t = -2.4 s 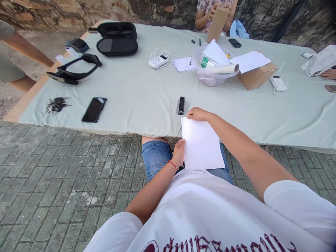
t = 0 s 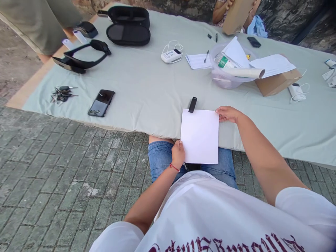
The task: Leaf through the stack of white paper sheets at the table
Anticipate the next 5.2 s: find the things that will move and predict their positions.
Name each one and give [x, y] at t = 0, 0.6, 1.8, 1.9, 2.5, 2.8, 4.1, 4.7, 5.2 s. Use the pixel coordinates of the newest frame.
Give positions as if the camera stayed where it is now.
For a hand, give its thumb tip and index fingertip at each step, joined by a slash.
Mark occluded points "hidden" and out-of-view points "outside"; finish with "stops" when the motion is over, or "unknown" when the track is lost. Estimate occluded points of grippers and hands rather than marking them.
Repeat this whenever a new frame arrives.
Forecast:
stack of white paper sheets: [200, 137] [201, 135] [202, 135] [201, 135] [202, 134] [203, 139] [209, 137] [219, 138] [213, 148]
left hand: [182, 141]/[184, 145] [186, 141]/[187, 144] [184, 141]/[187, 144] [189, 141]/[189, 145] [187, 139]/[188, 141] [184, 134]/[184, 137] [190, 124]/[192, 124] [195, 127]/[197, 124] [203, 130]/[203, 130]
right hand: [213, 113]/[215, 113] [216, 120]/[214, 122] [217, 119]/[216, 123] [217, 119]/[216, 122] [216, 120]/[217, 124] [218, 125]/[219, 130] unknown

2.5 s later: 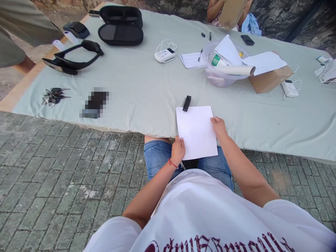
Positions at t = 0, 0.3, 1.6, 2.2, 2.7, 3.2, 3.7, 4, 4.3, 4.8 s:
stack of white paper sheets: [197, 132] [198, 137] [204, 135] [212, 135] [208, 145] stops
left hand: [182, 138]/[183, 140] [178, 132]/[179, 136] [184, 122]/[186, 123] [188, 125]/[191, 122] [197, 128]/[197, 128] [190, 126]/[192, 126] [191, 126]/[192, 126] [191, 126]/[191, 126] [192, 126]/[193, 127] [192, 126]/[193, 128]

